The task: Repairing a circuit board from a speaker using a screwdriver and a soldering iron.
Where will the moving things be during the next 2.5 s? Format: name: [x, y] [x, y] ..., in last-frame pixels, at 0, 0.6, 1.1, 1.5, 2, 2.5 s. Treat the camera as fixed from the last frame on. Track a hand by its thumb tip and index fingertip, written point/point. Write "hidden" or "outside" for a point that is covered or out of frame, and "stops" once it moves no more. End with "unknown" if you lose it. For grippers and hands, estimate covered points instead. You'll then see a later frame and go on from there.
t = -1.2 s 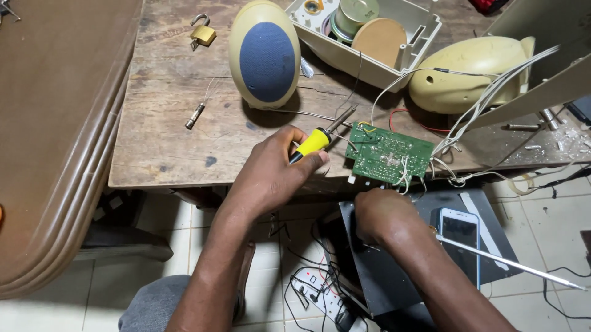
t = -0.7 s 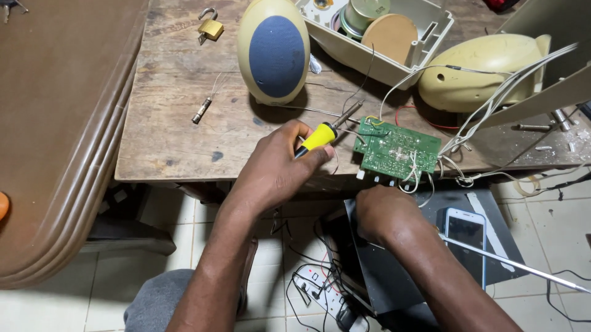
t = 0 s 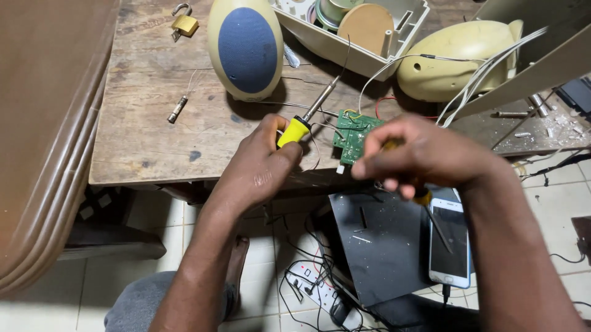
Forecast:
yellow and black soldering iron: [295, 132] [283, 128] [279, 129] [279, 131] [279, 130] [274, 130]
long screwdriver with amber and black handle: [425, 201] [426, 170] [414, 168] [409, 168] [404, 170] [406, 163]
left hand: [294, 147]/[292, 140] [285, 145]/[274, 124] [275, 149]/[266, 129] [280, 149]/[265, 122] [285, 149]/[266, 119] [399, 183]/[392, 174]
right hand: [356, 173]/[382, 173] [432, 55]/[438, 87] [431, 57]/[435, 81] [417, 63]/[420, 82] [403, 69]/[411, 87] [425, 60]/[417, 64]

